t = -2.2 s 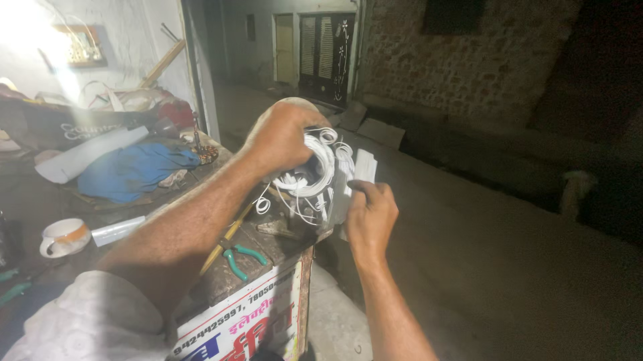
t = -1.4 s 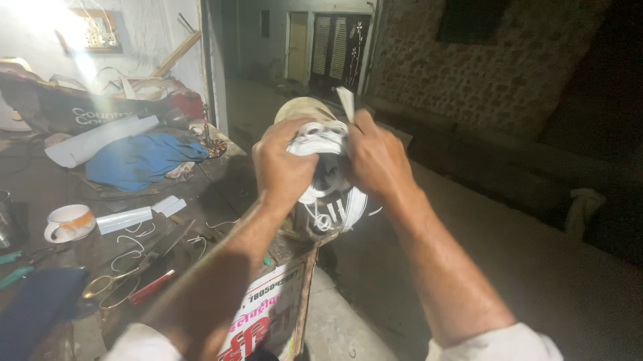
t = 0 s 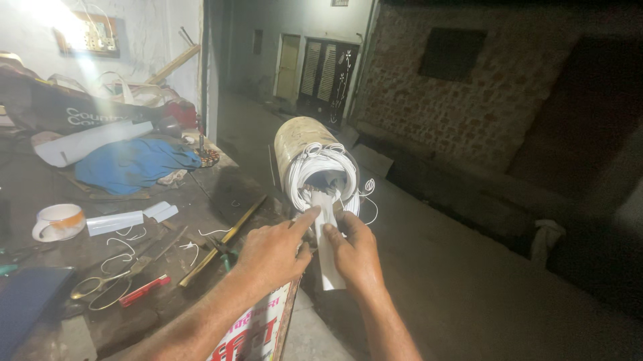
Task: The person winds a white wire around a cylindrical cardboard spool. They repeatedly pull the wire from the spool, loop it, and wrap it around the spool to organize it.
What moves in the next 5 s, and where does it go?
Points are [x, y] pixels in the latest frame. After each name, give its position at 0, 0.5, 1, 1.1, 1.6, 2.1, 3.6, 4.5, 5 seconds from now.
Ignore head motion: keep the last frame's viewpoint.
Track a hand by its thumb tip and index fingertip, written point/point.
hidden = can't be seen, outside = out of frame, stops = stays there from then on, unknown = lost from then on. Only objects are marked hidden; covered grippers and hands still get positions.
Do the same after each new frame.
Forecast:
white insulation paper strip: [328, 241] [322, 222] [323, 219] [323, 219] [322, 224] [319, 205] [317, 202] [306, 215] [302, 204]
left hand: [305, 249]/[314, 208] [302, 245]/[303, 196] [295, 244]/[301, 190] [296, 247]/[302, 191] [302, 240]/[299, 199] [299, 245]/[301, 194] [295, 254]/[304, 190] [296, 245]/[301, 207] [272, 216]/[274, 206]
right hand: [327, 227]/[328, 220] [326, 204]/[322, 187] [321, 205]/[321, 191] [321, 205]/[320, 191] [316, 193]/[315, 184] [333, 204]/[331, 194] [330, 210]/[330, 207] [316, 204]/[316, 198] [304, 199]/[310, 195]

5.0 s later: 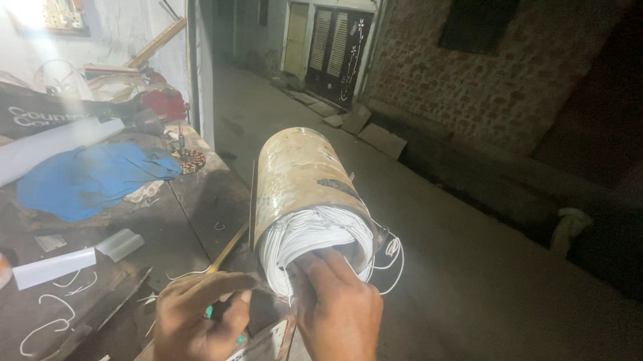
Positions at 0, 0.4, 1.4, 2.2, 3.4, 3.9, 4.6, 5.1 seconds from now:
beige cylindrical spool (motor stator) with white windings: [309, 206] [309, 206] [309, 206] [315, 205] [287, 184] [286, 183] [286, 204] [291, 206]
coil of white wire: hidden hidden [367, 263] [367, 263] [358, 264] outside outside outside
left hand: [246, 295]/[250, 280] [239, 319]/[240, 300] outside/[219, 351] [287, 245]/[281, 183] [214, 211]/[225, 156] [217, 211]/[217, 159] [236, 257]/[213, 182] outside
right hand: [295, 269]/[303, 263] [298, 282]/[308, 254] [364, 311]/[366, 293] [369, 299]/[371, 276] [385, 265]/[378, 260] outside/[510, 333] outside outside

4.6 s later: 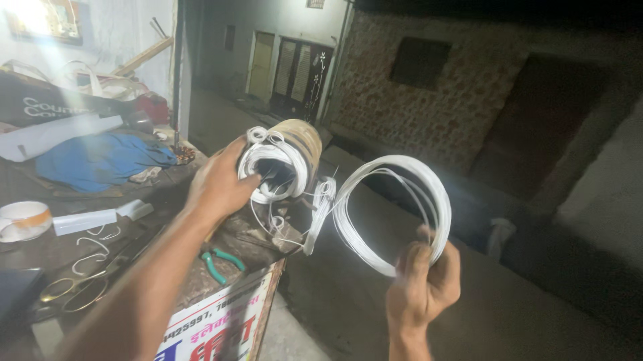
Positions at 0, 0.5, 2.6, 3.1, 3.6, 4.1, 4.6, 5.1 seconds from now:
coil of white wire: [392, 215] [290, 294] hidden outside outside [211, 345] [262, 325] [372, 322]
left hand: [259, 176]/[249, 133] [267, 290]/[282, 280] unknown
right hand: [422, 251]/[420, 235] [277, 326]/[282, 310] [370, 178]/[369, 177] [352, 326]/[358, 314] outside/[226, 342] [271, 350]/[262, 310] [289, 317]/[292, 292] [368, 296]/[352, 279]

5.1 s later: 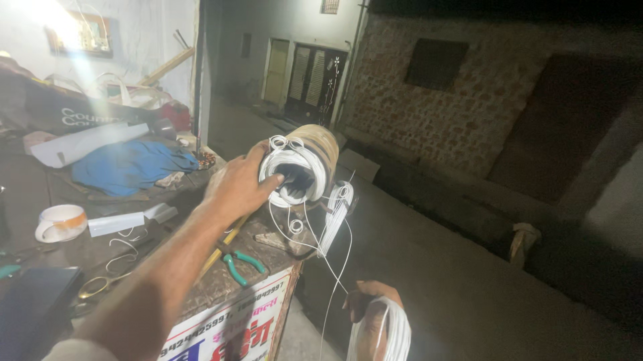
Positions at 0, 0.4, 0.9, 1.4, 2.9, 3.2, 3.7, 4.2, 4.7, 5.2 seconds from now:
coil of white wire: [382, 331] [397, 323] [336, 328] [309, 308] [290, 324] [278, 316] [311, 339] [302, 351] [293, 352] [299, 350]
left hand: [277, 178]/[258, 140] [285, 182]/[274, 152] [302, 213]/[291, 195] [303, 278]/[308, 260] [265, 285]/[271, 275] [266, 277]/[273, 266] [242, 281]/[242, 278] [182, 267]/[195, 256] [179, 259]/[189, 247] [192, 260]/[179, 251]
right hand: [378, 303]/[362, 285] [399, 299]/[380, 275] [371, 297]/[371, 263] [334, 285]/[336, 251] [329, 226]/[325, 202] [301, 276]/[297, 249] [342, 302]/[335, 288] [328, 309]/[321, 297] [318, 311]/[313, 300] [333, 310]/[326, 296]

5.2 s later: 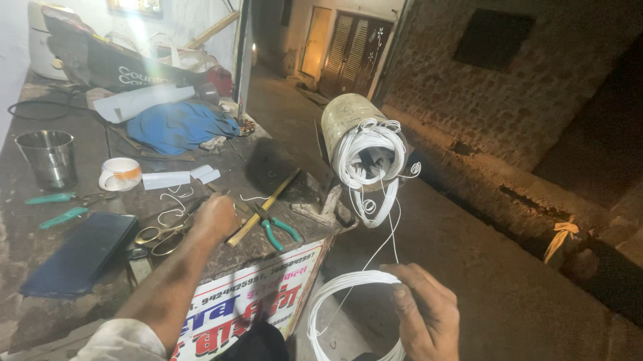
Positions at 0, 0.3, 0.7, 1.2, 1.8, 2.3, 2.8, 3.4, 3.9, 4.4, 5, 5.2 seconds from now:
coil of white wire: [356, 319] [364, 320] [354, 315] [345, 309] [345, 316] [349, 315] [351, 318] [351, 321] [348, 320] [353, 326] [350, 323] [355, 326]
short piece of white tie wire: hidden hidden hidden [373, 301] [393, 304] [401, 284] [396, 288] [391, 299] [384, 297] [386, 299] [388, 307] [387, 308]
left hand: [243, 221]/[231, 211] [242, 216]/[234, 212] [292, 227]/[294, 223] [354, 265]/[350, 274] [360, 270]/[353, 278] [352, 274]/[364, 286] [347, 284]/[365, 290] [361, 301]/[362, 298] [350, 308]/[362, 290] [355, 321]/[363, 301] [357, 317]/[362, 302] [360, 319]/[360, 308]
right hand: [394, 286]/[384, 271] [401, 289]/[391, 273] [375, 282]/[370, 265] [367, 286]/[365, 269] [350, 302]/[365, 276] [371, 294]/[377, 280] [374, 300]/[376, 286] [365, 304]/[369, 289] [357, 309]/[363, 293] [357, 320]/[372, 306] [367, 324]/[370, 311] [374, 299]/[373, 316]

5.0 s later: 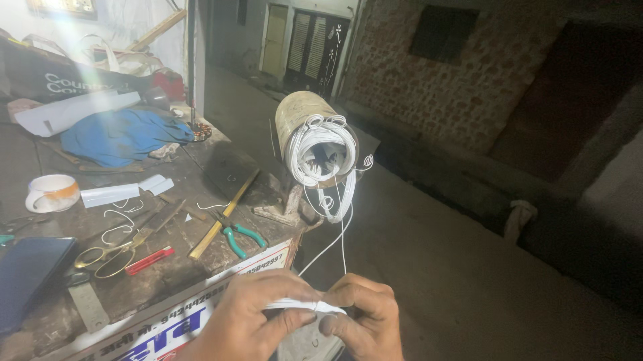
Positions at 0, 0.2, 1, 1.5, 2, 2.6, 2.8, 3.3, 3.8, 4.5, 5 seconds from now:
coil of white wire: [303, 323] [310, 325] [305, 320] [302, 319] [309, 299] [308, 272] [305, 275] [309, 266] [310, 267] [336, 276] [325, 274]
short piece of white tie wire: [318, 305] [322, 306] [313, 296] [316, 294] [317, 251] [273, 205] [271, 211] hidden hidden hidden hidden
left hand: [310, 315]/[314, 299] [314, 317]/[313, 306] [300, 311]/[306, 300] [302, 305]/[308, 289] [293, 312]/[308, 253] [306, 268]/[316, 207] [310, 259]/[314, 208] [274, 197]/[292, 201] [265, 175]/[298, 195] [318, 192]/[344, 205] [297, 188]/[322, 191]
right hand: [321, 321]/[325, 308] [327, 294]/[330, 312] [314, 302]/[314, 290] [319, 292]/[314, 295] [355, 265]/[345, 256] [325, 324]/[360, 247] [312, 347]/[363, 246] [317, 330]/[368, 262] [333, 316]/[357, 288] [327, 269]/[337, 235] [329, 255]/[336, 228]

